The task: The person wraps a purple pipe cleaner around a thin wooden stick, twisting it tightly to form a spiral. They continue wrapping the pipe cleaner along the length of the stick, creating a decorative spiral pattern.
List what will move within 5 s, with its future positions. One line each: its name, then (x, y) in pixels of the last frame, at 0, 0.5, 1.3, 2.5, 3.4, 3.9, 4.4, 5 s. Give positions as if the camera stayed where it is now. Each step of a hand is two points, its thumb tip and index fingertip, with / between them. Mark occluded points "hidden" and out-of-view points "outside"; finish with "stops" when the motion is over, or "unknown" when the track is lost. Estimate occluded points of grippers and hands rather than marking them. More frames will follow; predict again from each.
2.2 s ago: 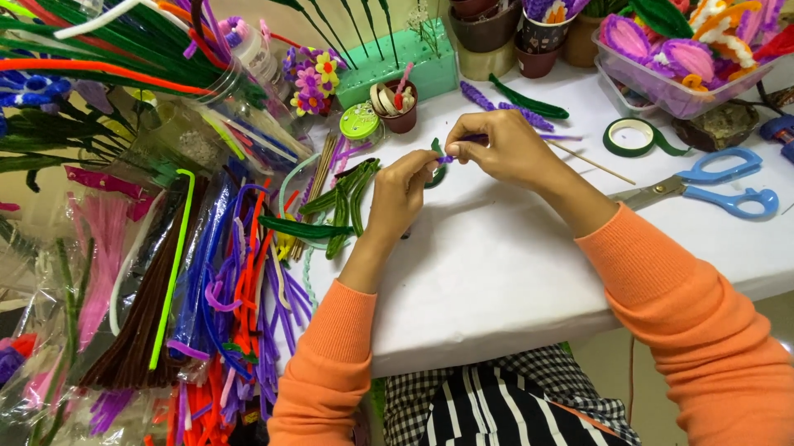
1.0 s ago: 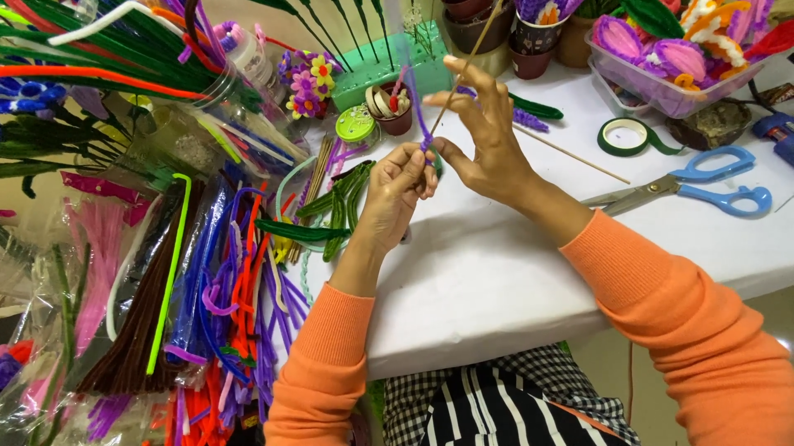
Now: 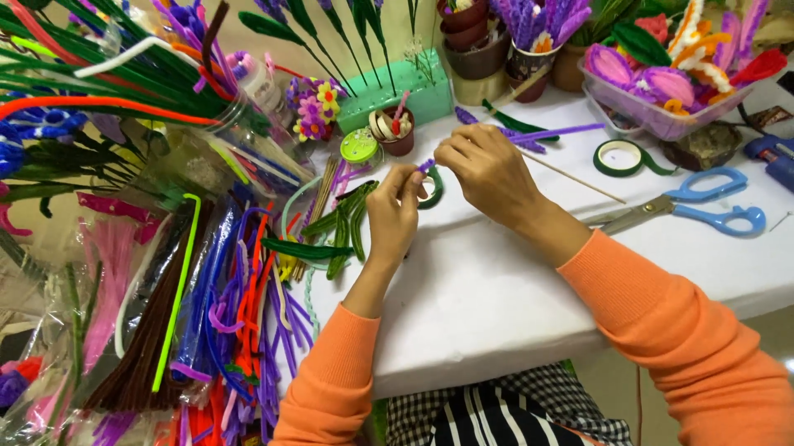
purple pipe cleaner: (428, 165) (430, 177) (432, 182) (429, 163) (427, 165) (421, 165) (424, 173) (427, 179)
thin wooden stick: (502, 108) (508, 144) (537, 159) hidden (451, 98) (463, 109) (467, 129) (525, 154)
left hand: (419, 173)/(426, 176) (424, 186)/(426, 186) (428, 188)/(416, 194) (418, 175)/(425, 197) (427, 184)/(422, 200) (415, 169)/(426, 189) (417, 181)/(424, 193) (406, 184)/(413, 191)
right hand: (441, 151)/(444, 161) (438, 167)/(442, 173) (443, 176)/(445, 177) (433, 157)/(435, 138) (444, 165)/(424, 127) (431, 167)/(424, 156) (435, 164)/(437, 172) (434, 171)/(435, 173)

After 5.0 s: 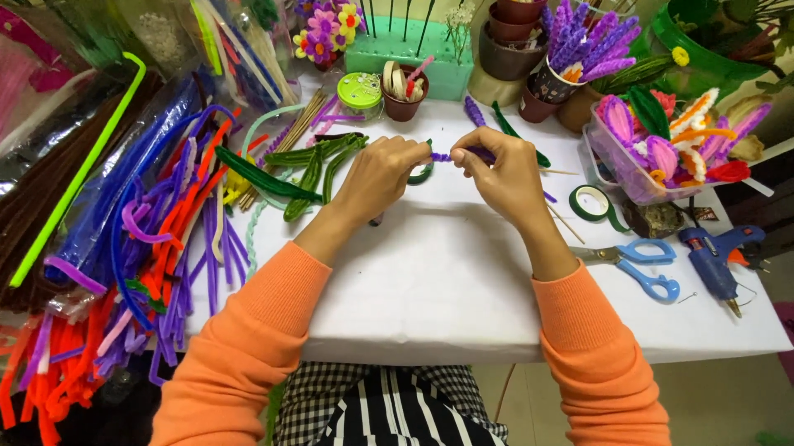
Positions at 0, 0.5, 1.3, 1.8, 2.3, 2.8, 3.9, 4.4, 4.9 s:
purple pipe cleaner: (442, 157) (444, 173) (448, 142) (438, 135) (444, 147) (445, 154) (432, 124) (445, 132) (445, 139)
thin wooden stick: (548, 171) (538, 146) (518, 98) (504, 105) (496, 140) (490, 157) (486, 91) (498, 92) (503, 97)
left hand: (415, 153)/(421, 163) (423, 166)/(437, 171) (435, 149)/(438, 173) (426, 138)/(426, 161) (417, 152)/(424, 161) (415, 147)/(438, 144) (415, 135)/(417, 154) (428, 142)/(431, 166) (433, 147)/(434, 173)
right hand: (454, 152)/(455, 155) (452, 173)/(448, 175) (459, 135)/(466, 97) (452, 140)/(451, 141) (457, 140)/(459, 144) (456, 151)/(453, 149) (480, 121)/(482, 127) (469, 128)/(493, 101) (444, 141)/(454, 116)

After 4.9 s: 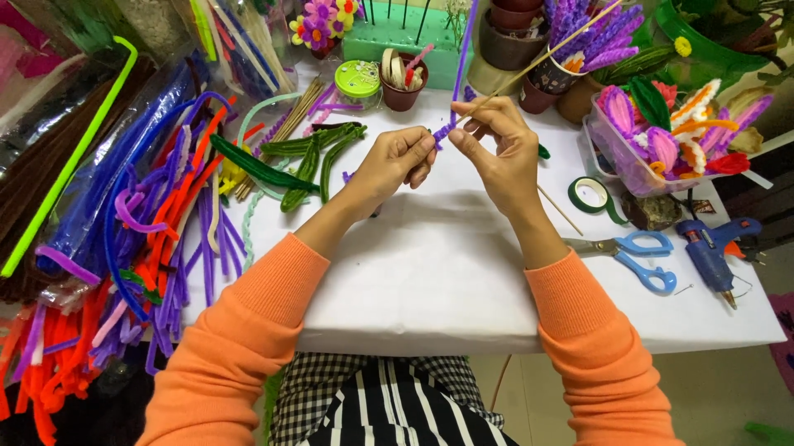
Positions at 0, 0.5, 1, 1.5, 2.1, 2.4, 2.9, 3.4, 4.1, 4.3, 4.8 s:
purple pipe cleaner: (447, 129) (447, 135) (450, 128) (441, 140) (439, 149) (436, 154) (440, 150) (439, 130) (444, 132) (442, 133) (436, 127)
thin wooden stick: (506, 85) (527, 93) (515, 98) (510, 134) (522, 154) (527, 164) (509, 124) (487, 76) (508, 86) (516, 91) (494, 94)
left hand: (434, 136)/(435, 163) (436, 138)/(437, 165) (432, 143)/(435, 144) (415, 143)/(421, 146) (414, 147)/(425, 152) (414, 153)/(428, 152) (424, 151)/(431, 158) (433, 136)/(437, 159) (435, 137)/(440, 160) (434, 138)/(438, 155) (423, 135)/(425, 145)
right hand: (445, 131)/(456, 105) (450, 133)/(451, 128) (455, 129)/(459, 133) (460, 142)/(457, 144) (453, 142)/(451, 150) (444, 150)/(444, 155) (448, 144)/(442, 140) (463, 131)/(469, 107) (445, 134)/(444, 120) (441, 139)/(448, 133) (454, 129)/(458, 135)

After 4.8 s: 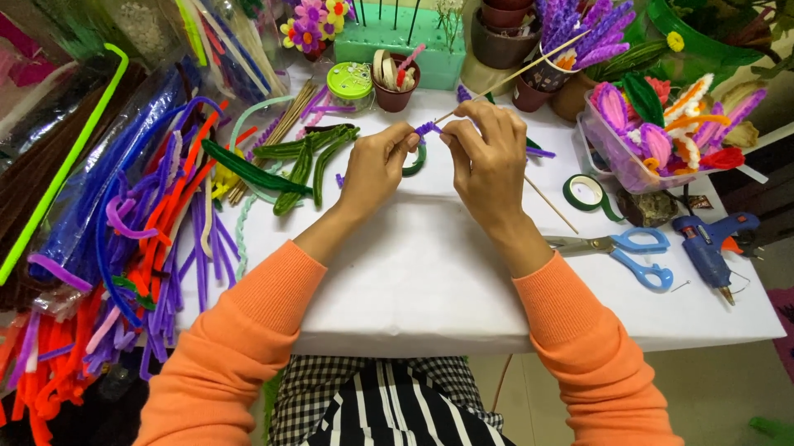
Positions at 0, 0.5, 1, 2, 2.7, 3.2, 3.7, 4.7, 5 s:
purple pipe cleaner: (427, 128) (434, 144) (431, 135) (429, 138) (422, 145) (428, 153) (426, 155) (421, 146) (418, 152)
thin wooden stick: (484, 93) (530, 146) (517, 130) (491, 99) (505, 125) (514, 143) (533, 165) (457, 170) (448, 198)
left hand: (414, 136)/(417, 146) (408, 140)/(422, 146) (411, 147)/(419, 152) (421, 145)/(426, 160) (398, 142)/(411, 141) (412, 158)/(415, 159) (416, 156)/(417, 157) (418, 130)/(418, 140) (414, 125)/(418, 143)
right hand: (444, 129)/(449, 135) (447, 134)/(446, 140) (460, 116)/(466, 111) (437, 149)/(439, 144) (436, 153)/(441, 160) (445, 149)/(439, 153) (443, 155)/(437, 159) (430, 151)/(428, 153) (427, 158)/(424, 158)

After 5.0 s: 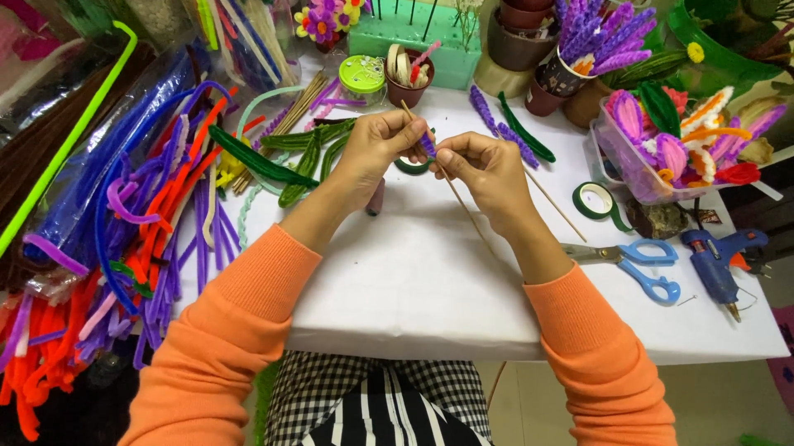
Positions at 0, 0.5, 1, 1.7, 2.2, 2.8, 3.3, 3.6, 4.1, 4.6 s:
purple pipe cleaner: (428, 145) (428, 139) (418, 121) (432, 142) (436, 143) (421, 114) (452, 137) (454, 144) (447, 136) (446, 138)
thin wooden stick: (457, 195) (473, 188) (467, 145) (475, 187) (478, 192) (486, 120) (488, 88) (492, 89) (497, 94) (507, 104)
left hand: (426, 117)/(428, 136) (419, 116)/(430, 130) (401, 101)/(407, 111) (423, 115)/(430, 129) (429, 115)/(437, 130) (396, 102)/(412, 108) (443, 142)/(443, 153) (454, 152)/(454, 173) (438, 146)/(439, 153) (427, 149)/(431, 153)
right hand: (437, 152)/(434, 152) (437, 141)/(442, 138) (430, 152)/(422, 142) (450, 144)/(447, 147) (449, 153)/(444, 152) (455, 135)/(453, 131) (462, 131)/(465, 101) (459, 135)/(452, 117) (449, 138)/(457, 133) (466, 135)/(465, 125)

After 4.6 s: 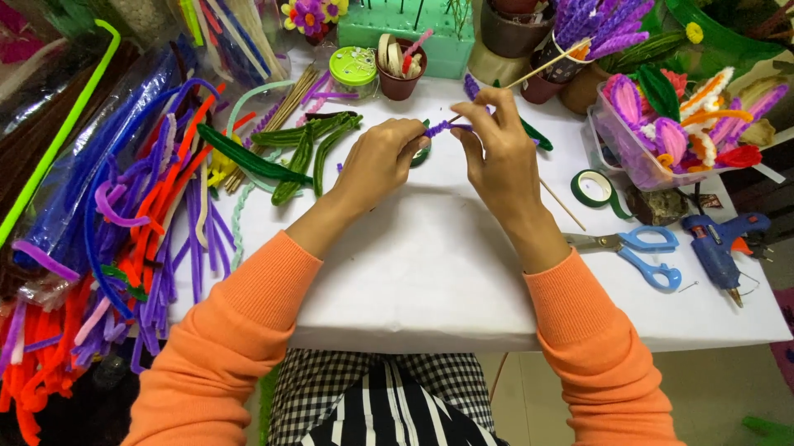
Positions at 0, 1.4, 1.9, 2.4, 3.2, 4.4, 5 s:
purple pipe cleaner: (438, 129) (440, 151) (439, 135) (448, 140) (445, 131) (443, 131) (449, 139)
thin wooden stick: (499, 92) (484, 154) (529, 121) (536, 126) (537, 117) (532, 124) (534, 135)
right hand: (458, 125)/(456, 115) (440, 142)/(453, 130) (452, 133)/(446, 130) (458, 136)/(455, 137) (454, 127)/(446, 125) (461, 132)/(450, 125) (464, 131)/(463, 133)

